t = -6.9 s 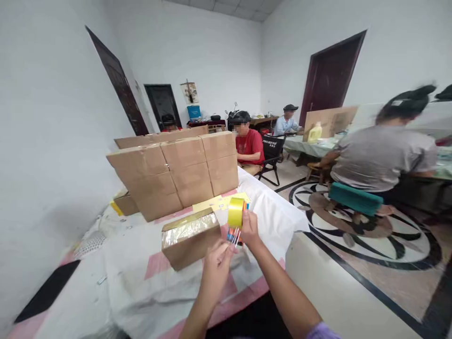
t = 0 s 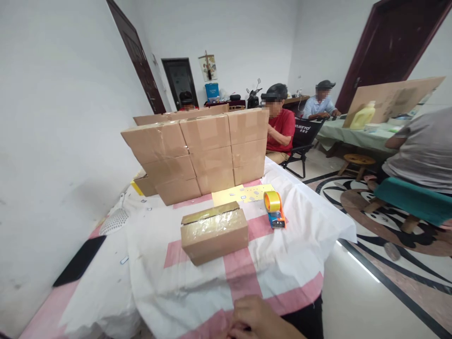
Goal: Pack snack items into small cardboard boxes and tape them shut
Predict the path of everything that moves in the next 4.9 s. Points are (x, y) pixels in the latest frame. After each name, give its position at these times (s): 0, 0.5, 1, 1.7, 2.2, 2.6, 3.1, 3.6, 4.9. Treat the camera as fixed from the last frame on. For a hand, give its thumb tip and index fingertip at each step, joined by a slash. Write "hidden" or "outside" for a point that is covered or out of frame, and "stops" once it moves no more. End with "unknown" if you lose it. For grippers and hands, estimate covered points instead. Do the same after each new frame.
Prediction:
small cardboard box with yellowish tape: (215, 233) (215, 233) (217, 231) (214, 234) (214, 233) (215, 232) (213, 241) (336, 187) (275, 165)
strip of clear tape: hidden (223, 241) (195, 229) (199, 226) hidden hidden hidden hidden hidden
right hand: (228, 336)/(232, 338) (230, 227)/(234, 237) (187, 220)/(194, 223) (188, 219)/(199, 201) unknown

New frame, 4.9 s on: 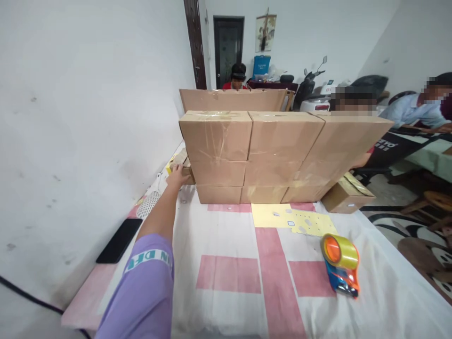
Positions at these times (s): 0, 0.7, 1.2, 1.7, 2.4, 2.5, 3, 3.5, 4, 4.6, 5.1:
small cardboard box with torn flaps: (184, 170) (163, 163) (213, 246) (251, 277) hidden hidden hidden (259, 275) (269, 283) (261, 286) (248, 288)
yellow snack box: (169, 168) (169, 168) (169, 168) (169, 168) (169, 168) (169, 168) (161, 167) (150, 174) (204, 231) (255, 238) (255, 253)
left hand: (187, 169)/(180, 170) (160, 183)/(142, 171) (165, 273)/(173, 278) (204, 287)/(211, 283) (169, 224)/(172, 234) (166, 210)/(170, 218) (165, 173)/(163, 174) (154, 184)/(148, 182) (192, 261)/(188, 239) (223, 295)/(234, 296) (223, 287)/(234, 276)

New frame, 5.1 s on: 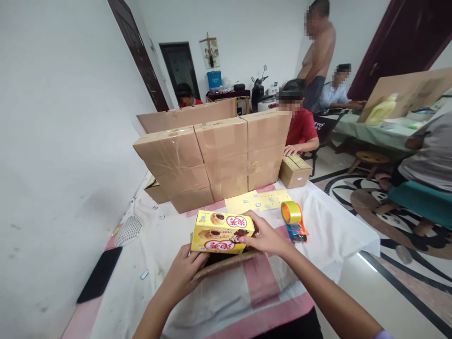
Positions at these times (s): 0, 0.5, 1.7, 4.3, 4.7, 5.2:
small cardboard box with torn flaps: (222, 261) (221, 260) (223, 255) (230, 241) (230, 238) (231, 234)
yellow snack box: (222, 233) (225, 238) (226, 245) (226, 214) stops
left hand: (202, 268)/(209, 256) (202, 266)/(194, 253) (194, 271)/(206, 266) (204, 241)/(203, 233) (207, 237)/(217, 222) (220, 242)/(223, 225)
right hand: (238, 241)/(240, 224) (244, 246)/(241, 224) (238, 252)/(236, 239) (258, 231)/(248, 221) (255, 236)/(255, 209) (255, 233)/(250, 214)

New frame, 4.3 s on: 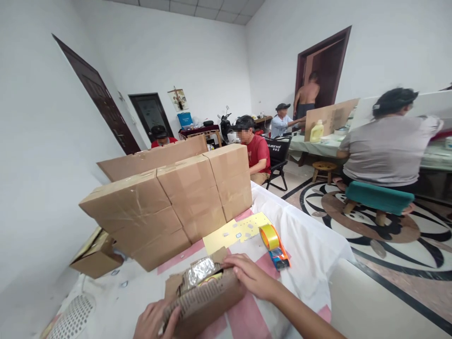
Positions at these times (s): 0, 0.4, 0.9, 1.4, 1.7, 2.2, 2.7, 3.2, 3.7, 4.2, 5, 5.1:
tape dispenser with yellow roll: (273, 246) (273, 246) (273, 246) (273, 246) (273, 246) (273, 246) (273, 246) (273, 246) (273, 246) (273, 246) (276, 254) (278, 261)
small cardboard box with torn flaps: (206, 295) (206, 289) (206, 284) (205, 279) (206, 276) (204, 277) (196, 272) (200, 273) (198, 273) (206, 273) (197, 279) (198, 288)
left hand: (175, 306)/(174, 293) (179, 297)/(191, 273) (195, 300)/(198, 274) (212, 296)/(209, 266) (218, 284)/(215, 267) (225, 292)/(220, 270) (213, 277)/(206, 260) (179, 279)/(178, 263) (185, 323)/(191, 288) (179, 275)/(182, 259) (195, 296)/(195, 273) (193, 302)/(194, 278)
right hand: (233, 271)/(222, 261) (234, 278)/(228, 244) (234, 274)/(225, 251) (233, 272)/(224, 253) (232, 263)/(227, 244) (221, 260)/(218, 239) (217, 256)/(211, 232) (220, 255)/(211, 247) (218, 249)/(210, 248) (230, 248)/(227, 235) (270, 249)/(270, 247) (271, 253)/(270, 250)

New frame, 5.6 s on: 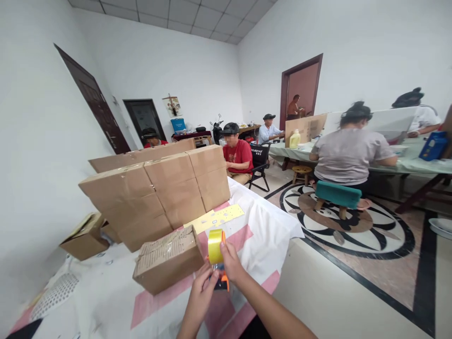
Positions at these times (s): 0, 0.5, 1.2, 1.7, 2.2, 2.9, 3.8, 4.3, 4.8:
tape dispenser with yellow roll: (218, 256) (221, 254) (253, 282) (241, 232) (238, 229) stops
small cardboard box with torn flaps: (169, 260) (169, 260) (169, 260) (169, 260) (169, 260) (169, 260) (169, 258) (181, 254) (252, 191)
strip of clear tape: hidden hidden hidden (159, 315) (222, 270) (176, 258) (168, 243) hidden hidden
left hand: (218, 272)/(222, 274) (220, 272)/(226, 279) (209, 305)/(213, 313) (162, 327)/(161, 315) outside/(182, 325) (161, 298)/(157, 287) (177, 269)/(171, 255) (178, 275)/(166, 263) (182, 295)/(176, 282)
right hand: (222, 242)/(215, 247) (229, 242)/(224, 252) (256, 255)/(254, 268) (236, 219)/(237, 225) (215, 272)/(217, 265) (181, 245)/(184, 251) (178, 232)/(182, 225) (200, 269)/(201, 232) (254, 205)/(266, 189)

